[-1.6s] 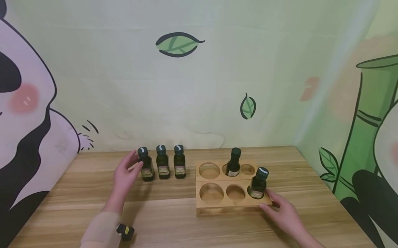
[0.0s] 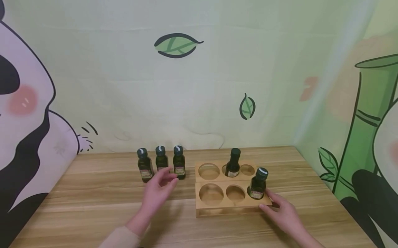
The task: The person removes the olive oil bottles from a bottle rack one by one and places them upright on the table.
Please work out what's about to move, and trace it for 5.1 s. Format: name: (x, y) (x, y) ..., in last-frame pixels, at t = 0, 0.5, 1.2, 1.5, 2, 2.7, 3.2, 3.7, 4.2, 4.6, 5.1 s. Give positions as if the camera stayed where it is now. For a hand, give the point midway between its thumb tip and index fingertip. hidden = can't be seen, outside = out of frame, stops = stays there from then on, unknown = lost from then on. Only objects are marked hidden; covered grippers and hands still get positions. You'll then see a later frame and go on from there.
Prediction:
square dark olive oil bottle: (258, 184) (258, 184) (258, 184) (258, 184) (258, 184) (258, 184) (258, 184) (258, 185) (256, 179) (247, 177) (227, 175)
left hand: (176, 170) (197, 171) (221, 171) (230, 170) (245, 170) (255, 169) (257, 169) (255, 169) (251, 162) (242, 158) (223, 156)

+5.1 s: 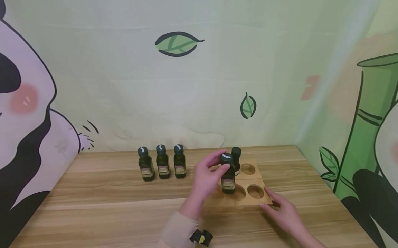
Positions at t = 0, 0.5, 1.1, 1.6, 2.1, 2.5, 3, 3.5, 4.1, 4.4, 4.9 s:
square dark olive oil bottle: (228, 174) (205, 170) (189, 172) (180, 175) (180, 180) (179, 183) stops
left hand: (224, 155) (202, 152) (186, 154) (180, 157) (180, 162) (179, 165) (178, 166) (178, 166) (174, 165) (170, 161) (182, 156)

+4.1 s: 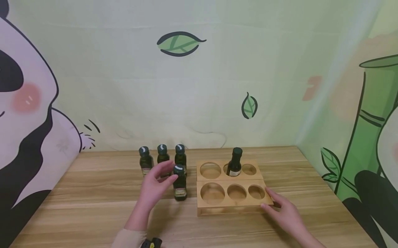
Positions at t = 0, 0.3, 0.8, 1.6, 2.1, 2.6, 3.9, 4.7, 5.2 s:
left hand: (175, 165) (172, 161) (183, 155) (214, 161) (227, 162) (229, 155) (233, 150) (229, 149) (225, 144)

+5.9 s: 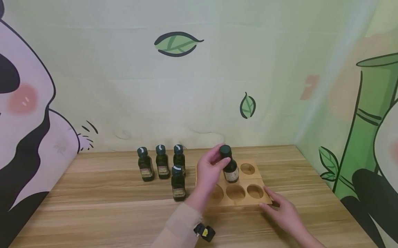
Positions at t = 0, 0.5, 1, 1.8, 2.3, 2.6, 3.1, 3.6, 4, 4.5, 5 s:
round dark olive oil bottle: (229, 165) (227, 171) (217, 175) (196, 186) (178, 189) (167, 189) (161, 186) stops
left hand: (223, 149) (221, 154) (212, 158) (192, 167) (177, 170) (168, 171) (164, 168) (163, 169) (161, 168) (159, 168) (153, 174)

